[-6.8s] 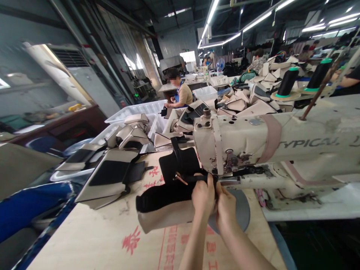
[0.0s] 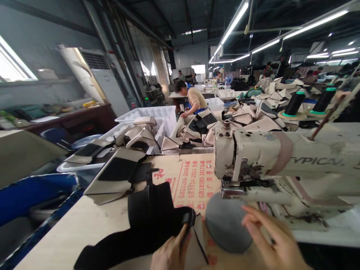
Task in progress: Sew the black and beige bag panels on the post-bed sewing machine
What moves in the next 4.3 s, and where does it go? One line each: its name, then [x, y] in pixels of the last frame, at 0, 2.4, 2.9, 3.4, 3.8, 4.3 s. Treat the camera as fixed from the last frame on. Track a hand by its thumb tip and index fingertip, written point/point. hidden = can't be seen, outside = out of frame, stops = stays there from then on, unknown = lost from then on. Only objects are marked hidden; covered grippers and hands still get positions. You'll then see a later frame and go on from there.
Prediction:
black and beige bag piece: [151, 232] [203, 252] outside outside outside outside
right hand: [253, 225]/[248, 205] [231, 255]/[219, 226] [254, 242]/[244, 223] [250, 243]/[238, 237] [250, 240]/[244, 239] [250, 234]/[241, 232]

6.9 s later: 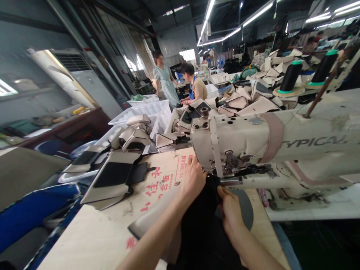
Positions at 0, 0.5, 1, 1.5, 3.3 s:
left hand: [207, 170]/[208, 170] [219, 180]/[209, 186] [213, 178]/[208, 190] stops
right hand: [216, 187]/[214, 186] [217, 188]/[214, 189] [217, 184]/[213, 183] [217, 184]/[214, 184] [293, 203]/[287, 199]

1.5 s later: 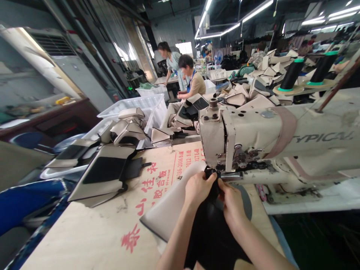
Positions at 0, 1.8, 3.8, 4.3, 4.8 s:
black and beige bag piece: [197, 221] [199, 220] [197, 212] [194, 216] [153, 244]
left hand: [214, 174]/[208, 185] [213, 174]/[207, 186] [211, 170]/[207, 178] [209, 172]/[204, 165] [174, 224]/[169, 220]
right hand: [218, 180]/[215, 180] [294, 197]/[287, 194] unknown

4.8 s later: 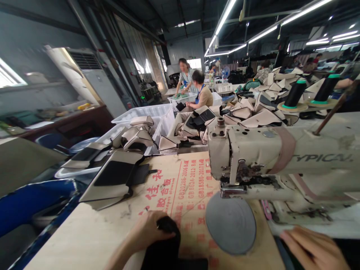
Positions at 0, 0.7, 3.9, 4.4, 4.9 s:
black and beige bag piece: [159, 249] [174, 240] hidden hidden hidden
left hand: [179, 231]/[174, 227] [192, 197]/[184, 191] unknown

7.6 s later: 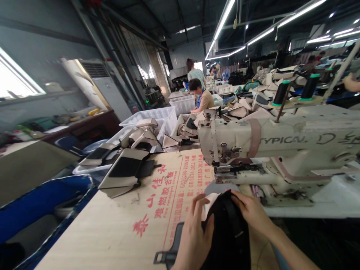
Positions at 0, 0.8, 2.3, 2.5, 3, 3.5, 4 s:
black and beige bag piece: [224, 236] [213, 224] [213, 229] [215, 228] [214, 230] [207, 233] [203, 226]
left hand: [210, 217]/[219, 205] [217, 196]/[214, 194] [219, 190]/[216, 201] [217, 190]/[219, 193] [216, 193]/[221, 194] [209, 199]/[215, 188] [209, 196]/[219, 188]
right hand: [233, 199]/[225, 191] [224, 196]/[220, 192] [225, 200]/[222, 197] [227, 197]/[224, 197] [226, 195]/[222, 194] [223, 190]/[222, 195] [224, 187]/[222, 191]

